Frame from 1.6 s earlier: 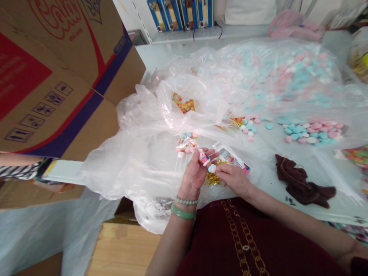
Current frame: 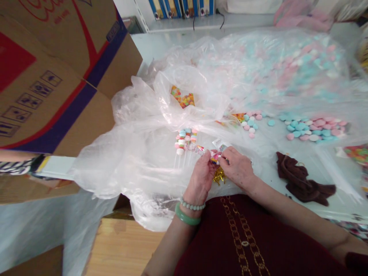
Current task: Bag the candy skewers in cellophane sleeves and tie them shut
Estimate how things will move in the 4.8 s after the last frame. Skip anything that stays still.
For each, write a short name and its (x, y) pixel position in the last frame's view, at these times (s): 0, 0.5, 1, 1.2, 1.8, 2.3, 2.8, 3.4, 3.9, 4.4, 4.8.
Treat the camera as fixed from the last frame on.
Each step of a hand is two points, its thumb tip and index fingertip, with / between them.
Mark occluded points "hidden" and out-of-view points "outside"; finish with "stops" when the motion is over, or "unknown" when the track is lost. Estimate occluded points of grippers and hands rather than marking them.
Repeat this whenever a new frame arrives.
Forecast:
marshmallow candy skewer: (215, 156) (219, 155) (207, 156) (203, 157) (203, 154) (204, 155) (204, 157) (203, 160) (204, 152) (203, 149) (201, 152)
printed cellophane sleeve: (207, 153) (207, 149) (196, 150) (194, 150) (191, 146) (193, 148) (187, 151) (192, 150) (193, 148) stops
left hand: (208, 149)/(216, 152) (213, 150)/(219, 150) (196, 146)/(204, 146) (194, 146)/(203, 146) (188, 143)/(193, 142) (195, 146)/(198, 148) (194, 145)/(197, 147) (201, 147)/(204, 149) (201, 147)/(204, 149) (194, 144)/(201, 142) (194, 138)/(200, 143)
right hand: (221, 157)/(221, 160) (219, 156)/(221, 161) (228, 167)/(227, 173) (218, 170)/(220, 174) (220, 166)/(222, 169) (219, 166)/(222, 169) (221, 164)/(223, 169) (216, 170)/(219, 175) (222, 164)/(220, 168) (220, 163)/(219, 167) (214, 166)/(216, 169)

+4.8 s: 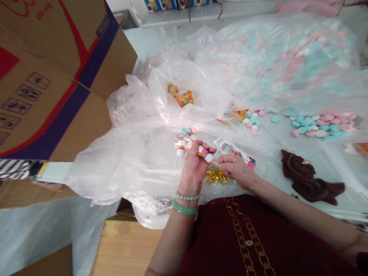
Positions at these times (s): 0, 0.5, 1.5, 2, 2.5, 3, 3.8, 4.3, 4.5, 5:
marshmallow candy skewer: (203, 153) (203, 152) (205, 155) (205, 166) (216, 162) (214, 159) (219, 174) (200, 176) (204, 174) (219, 164)
printed cellophane sleeve: (194, 146) (195, 147) (199, 148) (200, 162) (210, 157) (214, 159) (219, 174) (198, 175) (202, 173) (219, 162)
left hand: (195, 139)/(201, 143) (195, 140)/(202, 141) (201, 146)/(211, 151) (192, 145)/(196, 150) (212, 147)/(217, 153) (229, 163)/(228, 167) (240, 183)/(240, 186) (226, 177)/(228, 172) (222, 187)/(224, 186) (216, 176)/(218, 184)
right hand: (217, 167)/(219, 170) (218, 162)/(219, 167) (216, 167)/(214, 171) (224, 178)/(225, 182) (230, 176)/(230, 179) (236, 175)/(232, 178) (243, 197)/(235, 198) (220, 182)/(222, 189) (221, 188)/(222, 191) (223, 164)/(222, 163)

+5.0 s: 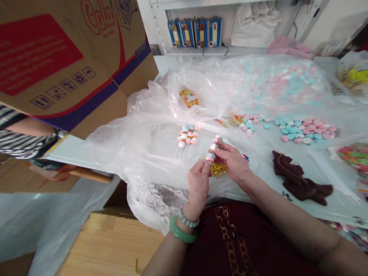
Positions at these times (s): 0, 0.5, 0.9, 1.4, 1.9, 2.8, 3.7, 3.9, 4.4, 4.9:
marshmallow candy skewer: (213, 150) (203, 150) (210, 150) (210, 149) (247, 206) (191, 191) hidden hidden hidden hidden
printed cellophane sleeve: (214, 148) (203, 148) (210, 149) (210, 149) (249, 207) (191, 191) hidden hidden hidden hidden
gold twist tie: hidden hidden (214, 160) (211, 163) (224, 202) (201, 173) hidden hidden hidden hidden
printed cellophane sleeve: hidden hidden hidden hidden hidden (232, 156) (229, 153) (230, 153) (187, 166) (173, 169)
left hand: (210, 160)/(211, 169) (206, 159)/(205, 166) (212, 161)/(210, 168) (211, 160)/(210, 170) (229, 203)/(222, 208) (199, 181)/(206, 182) (118, 189)/(108, 185) (175, 171)/(174, 168) (188, 160)/(190, 164) (172, 161)/(176, 172)
right hand: (217, 148)/(216, 150) (229, 151)/(228, 153) (221, 161)/(214, 164) (211, 165)/(212, 169) (229, 201)/(235, 207) (202, 175)/(208, 179) (238, 149)/(236, 151) (239, 146)/(239, 149) (193, 150)/(192, 156) (206, 145)/(204, 145)

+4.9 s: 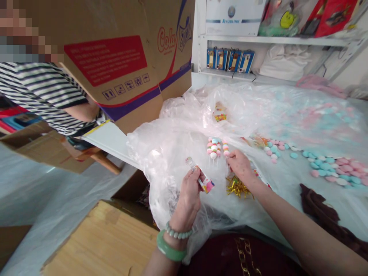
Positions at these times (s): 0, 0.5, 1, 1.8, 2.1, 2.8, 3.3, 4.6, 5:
marshmallow candy skewer: (225, 148) (225, 149) (232, 153) (243, 177) (241, 178) (240, 182) (241, 177) (234, 176) (234, 177)
printed cellophane sleeve: (200, 176) (209, 178) (200, 178) (211, 161) (215, 162) (218, 170) (219, 167) (219, 166) (218, 169)
left hand: (200, 167)/(201, 179) (210, 172)/(212, 173) (199, 170)/(200, 173) (205, 156)/(209, 156) (214, 158)/(217, 160) (219, 164)/(222, 167) (222, 164)/(220, 166) (223, 164)/(223, 163) (224, 164)/(226, 167)
right hand: (230, 159)/(228, 159) (221, 162)/(222, 162) (234, 165)/(238, 167) (261, 197)/(252, 193) (256, 195)/(250, 197) (248, 196)/(248, 200) (251, 193)/(247, 195) (240, 191)/(240, 194) (242, 190)/(236, 193)

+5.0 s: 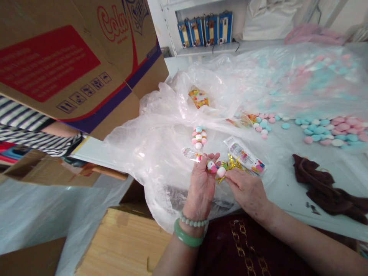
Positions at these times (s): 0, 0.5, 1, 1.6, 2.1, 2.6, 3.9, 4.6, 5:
marshmallow candy skewer: (213, 167) (215, 164) (214, 164) (211, 160) (209, 156) (203, 154) (196, 145) (204, 146) (218, 148)
printed cellophane sleeve: (201, 160) (204, 158) (204, 158) (210, 159) (209, 157) (204, 155) (196, 145) (204, 146) (218, 148)
gold twist tie: hidden hidden hidden hidden hidden hidden hidden (218, 153) (216, 161)
left hand: (206, 155)/(209, 157) (206, 155)/(205, 157) (209, 156)/(207, 156) (212, 156)/(213, 157) (230, 167)/(226, 163) (219, 160)/(223, 165) (196, 159)/(197, 163) (206, 160)/(205, 164) (220, 160)/(218, 169)
right hand: (228, 177)/(224, 180) (231, 175)/(232, 181) (228, 175)/(231, 180) (230, 174)/(230, 181) (230, 171)/(224, 170) (227, 174)/(224, 175) (217, 160)/(213, 163) (228, 157)/(228, 162) (224, 166)/(222, 168)

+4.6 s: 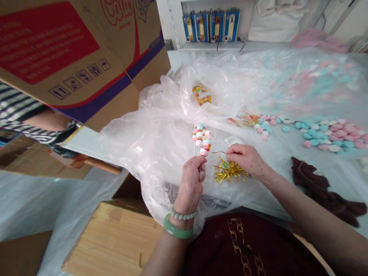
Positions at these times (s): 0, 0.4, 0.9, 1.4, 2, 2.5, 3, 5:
marshmallow candy skewer: (206, 143) (221, 146) (219, 149) (245, 205) (240, 157) (182, 193) (137, 198) hidden
printed cellophane sleeve: (206, 143) (221, 146) (219, 149) (246, 205) (240, 157) (184, 193) (136, 197) hidden
gold twist tie: (220, 152) (217, 160) (217, 163) (223, 190) (217, 145) (200, 192) hidden hidden
printed cellophane sleeve: hidden hidden hidden hidden hidden (250, 155) (243, 154) (97, 206)
left hand: (207, 158)/(206, 162) (222, 159)/(218, 167) (217, 160)/(215, 172) (231, 194)/(221, 196) (205, 139)/(215, 147) (192, 196)/(193, 190) (131, 192)/(124, 194) (111, 189)/(118, 188)
right hand: (229, 156)/(228, 161) (225, 165)/(222, 167) (218, 165)/(220, 169) (229, 196)/(230, 198) (219, 146)/(220, 155) (204, 187)/(204, 190) (252, 157)/(254, 157) (217, 164)/(223, 164)

